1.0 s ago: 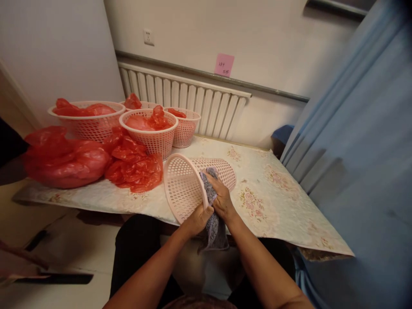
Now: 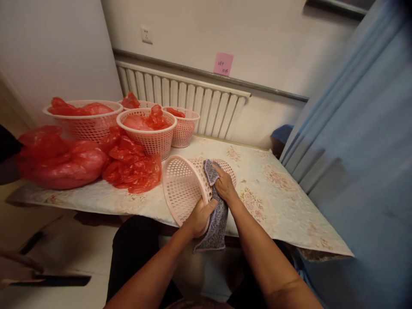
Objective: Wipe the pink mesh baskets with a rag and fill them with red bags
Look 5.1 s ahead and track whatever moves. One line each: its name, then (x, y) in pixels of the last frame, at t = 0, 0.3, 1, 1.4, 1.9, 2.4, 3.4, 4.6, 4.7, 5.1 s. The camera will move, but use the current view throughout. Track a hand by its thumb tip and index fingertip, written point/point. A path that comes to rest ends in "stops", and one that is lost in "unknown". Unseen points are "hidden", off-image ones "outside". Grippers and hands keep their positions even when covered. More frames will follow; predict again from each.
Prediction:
pink mesh basket: (196, 191) (196, 189) (196, 189) (195, 187) (195, 191) (197, 188) (195, 189) (195, 185) (195, 183) (190, 178)
gray-purple rag: (216, 211) (223, 208) (223, 212) (213, 219) (222, 208) (225, 210) (209, 215) (223, 206) (222, 205) (219, 203)
left hand: (216, 198)/(217, 186) (219, 204)/(222, 192) (219, 207)/(224, 195) (215, 206)/(220, 197) (220, 215)/(224, 204) (214, 201)/(219, 191) (209, 203)/(218, 195) (213, 208)/(219, 202) (212, 203)/(219, 199) (205, 183)/(210, 173)
right hand: (213, 173)/(207, 162) (222, 171)/(219, 161) (230, 190)/(230, 179) (210, 198)/(205, 181) (218, 169)/(215, 159) (235, 175)/(233, 168) (203, 189)/(199, 171) (225, 169)/(223, 159) (224, 167)/(222, 158) (222, 165)/(222, 156)

